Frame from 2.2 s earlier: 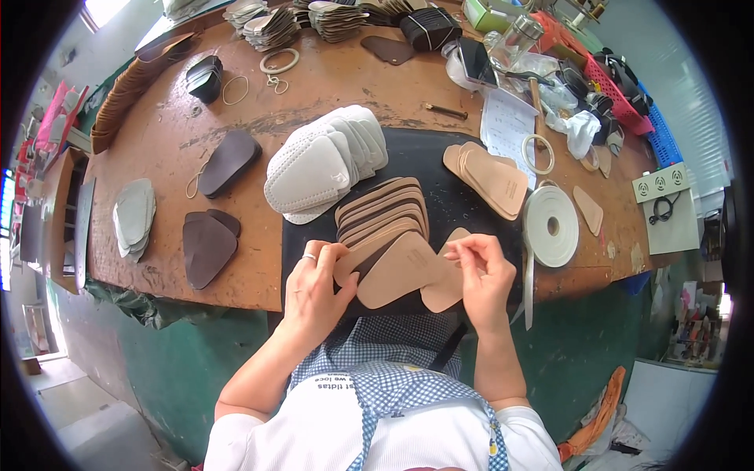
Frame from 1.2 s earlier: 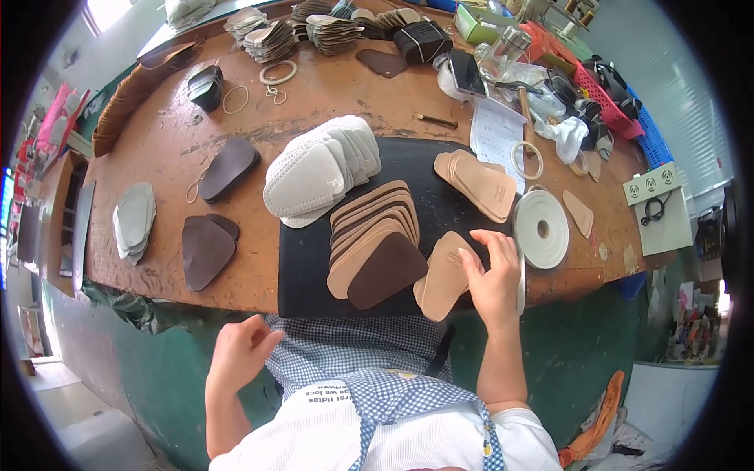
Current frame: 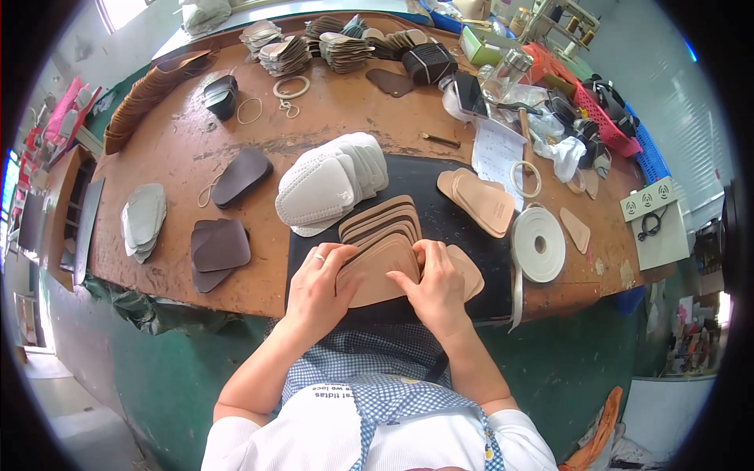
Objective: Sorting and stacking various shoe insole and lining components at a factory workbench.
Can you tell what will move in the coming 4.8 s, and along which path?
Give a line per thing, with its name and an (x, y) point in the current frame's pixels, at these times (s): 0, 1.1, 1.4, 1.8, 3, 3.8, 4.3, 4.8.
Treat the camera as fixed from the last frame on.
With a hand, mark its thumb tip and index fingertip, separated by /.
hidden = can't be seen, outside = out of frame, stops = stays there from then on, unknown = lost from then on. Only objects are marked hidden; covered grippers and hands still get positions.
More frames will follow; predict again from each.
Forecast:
dark brown leather piece: hidden (388, 258) (389, 267) (370, 282) (217, 255) (222, 258) hidden hidden
dark brown leather piece: hidden hidden hidden hidden hidden (360, 262) (303, 270) (226, 254)
left hand: (352, 278)/(348, 254) (356, 292)/(353, 280) (374, 293)/(360, 259) (347, 288)/(337, 274) (205, 273)/(187, 261) (346, 290)/(336, 277) (265, 281)/(262, 269) (339, 258)/(339, 242)
right hand: (392, 273)/(417, 249) (403, 295)/(409, 272) (460, 285)/(472, 250) (424, 262)/(437, 243) (400, 265)/(417, 248) (407, 263)/(416, 246) (387, 277)/(396, 249) (390, 287)/(400, 268)

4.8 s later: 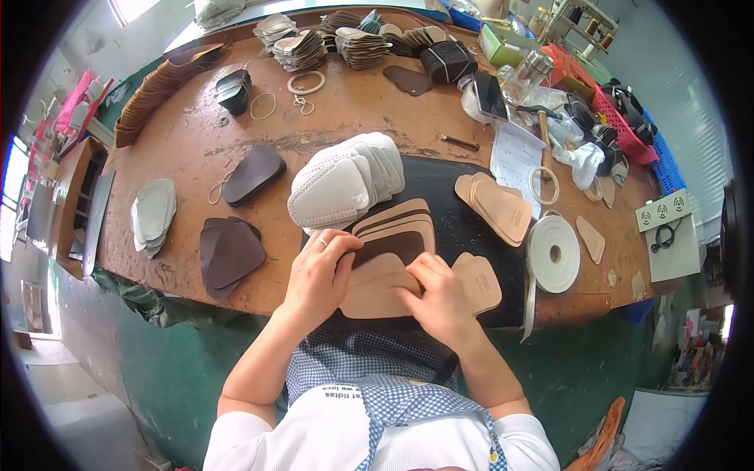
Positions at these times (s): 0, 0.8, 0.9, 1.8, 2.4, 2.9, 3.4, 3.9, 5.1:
dark brown leather piece: hidden hidden hidden hidden hidden (362, 228) (387, 239) (325, 281) (219, 237)
left hand: (350, 260)/(352, 245) (209, 263)/(200, 247) (223, 258)/(214, 241) (230, 260)/(218, 249) (366, 264)/(358, 238) (243, 256)/(234, 238) (366, 262)/(357, 227) (294, 277)/(289, 254) (457, 305)/(447, 268)
right hand: (402, 291)/(412, 273) (411, 245)/(425, 226) (420, 241)/(430, 226) (413, 237)/(423, 220) (483, 253)/(491, 238) (421, 229)/(433, 219) (467, 241)/(470, 229) (407, 244)/(419, 228) (479, 290)/(485, 251)

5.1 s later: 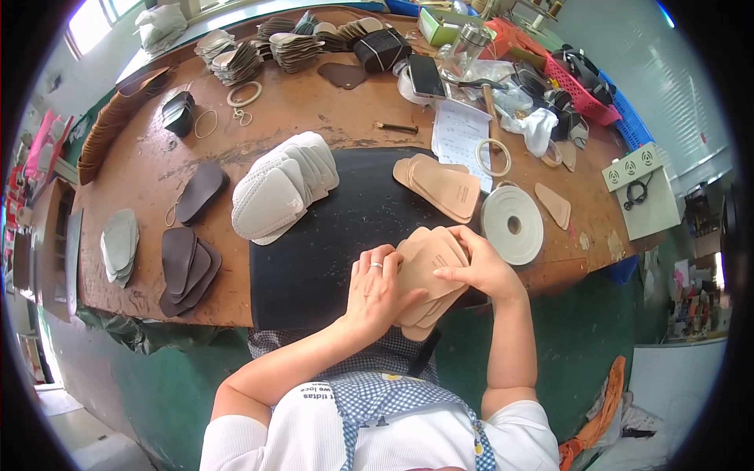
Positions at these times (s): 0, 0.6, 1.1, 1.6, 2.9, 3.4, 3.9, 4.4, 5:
neat stack of dark brown leather pieces: (201, 192) (201, 192) (201, 192) (201, 192) (201, 192) (201, 192) (222, 188) (202, 222) hidden
pile of dark brown leather pieces: (188, 271) (188, 271) (188, 271) (195, 260) (201, 269) (204, 260) (208, 266) (211, 270) (195, 279)
pile of tan leather pieces: (429, 277) (429, 274) (437, 274) (397, 233) (388, 236) stops
left hand: (417, 292)/(399, 257) (414, 291)/(397, 254) (429, 290)/(407, 254) (195, 242)/(166, 239) (212, 281)/(165, 248) (160, 251)/(179, 232) (219, 200)/(204, 197) (204, 241)/(191, 213) (211, 290)/(195, 251)
right hand: (434, 273)/(437, 234) (444, 266)/(443, 229) (436, 276)/(447, 246) (410, 230)/(422, 197) (227, 278)/(205, 234) (213, 269)/(205, 243) (216, 275)/(215, 255) (220, 280)/(215, 249) (209, 274)/(175, 228)

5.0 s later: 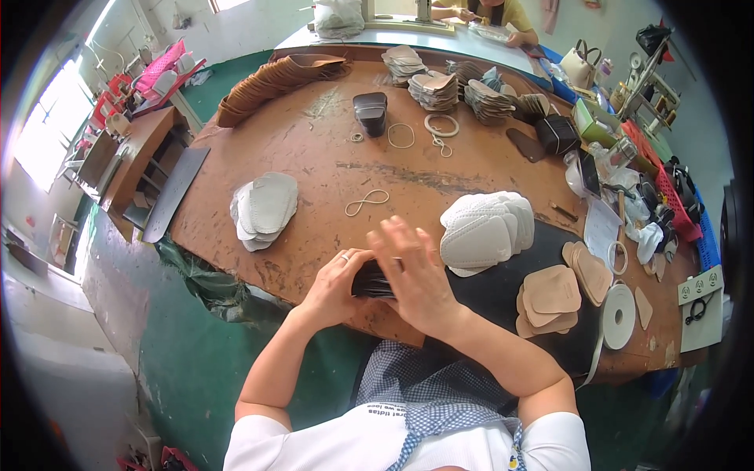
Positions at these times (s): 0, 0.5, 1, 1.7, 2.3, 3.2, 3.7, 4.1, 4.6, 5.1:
pile of dark brown leather pieces: (373, 280) (374, 280) (381, 285) (433, 284) (440, 345) (320, 125) (355, 109) (399, 105) (478, 157) (627, 308)
banded bundle of dark leather pieces: (370, 113) (370, 113) (370, 113) (370, 113) (370, 113) (370, 113) (370, 113) (409, 126) (551, 145) (651, 280)
rubber band: (366, 203) (366, 203) (379, 202) (473, 305) (467, 334) hidden hidden (403, 113) (500, 157) (641, 311)
left hand: (371, 295)/(374, 252) (353, 232)/(355, 206) (369, 213)/(366, 205) (400, 349)/(417, 327) (391, 362)/(423, 305) (313, 121)/(316, 124) (362, 99)/(360, 113) (402, 121)/(373, 89) (487, 177)/(482, 150) (635, 318)/(624, 264)
right hand: (385, 280)/(386, 225) (398, 282)/(389, 260) (394, 305)/(398, 266) (435, 309)/(446, 267) (443, 350)/(441, 310) (522, 319)/(526, 306) (541, 342)/(545, 335) (541, 337)/(545, 330) (561, 322)/(587, 259) (640, 323)/(634, 297)

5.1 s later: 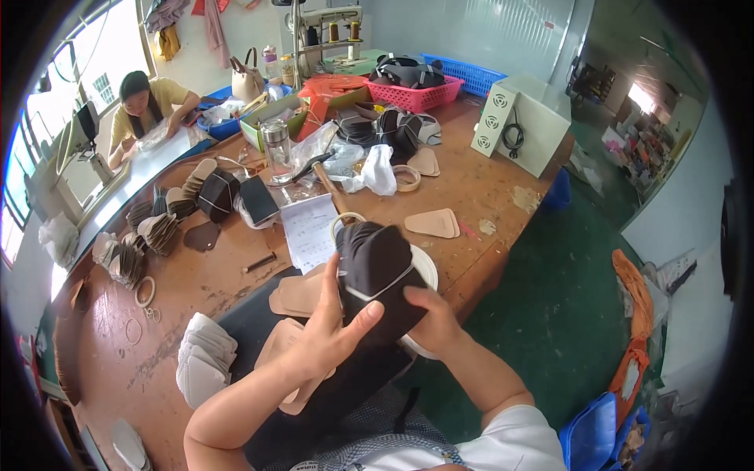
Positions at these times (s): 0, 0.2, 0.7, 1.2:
pile of dark brown leather pieces: (383, 283) (444, 195) (458, 143) (463, 145)
banded bundle of dark leather pieces: (359, 251) (420, 198) (452, 154) (455, 155)
rubber band: (383, 288) (444, 192) (458, 134) (465, 137)
left hand: (377, 308)/(330, 259) (345, 349)/(324, 291) (241, 470)/(256, 450) (242, 470)/(257, 453)
right hand: (406, 287)/(382, 262) (458, 203)/(441, 193) (469, 133)/(464, 141) (437, 167)/(461, 173)

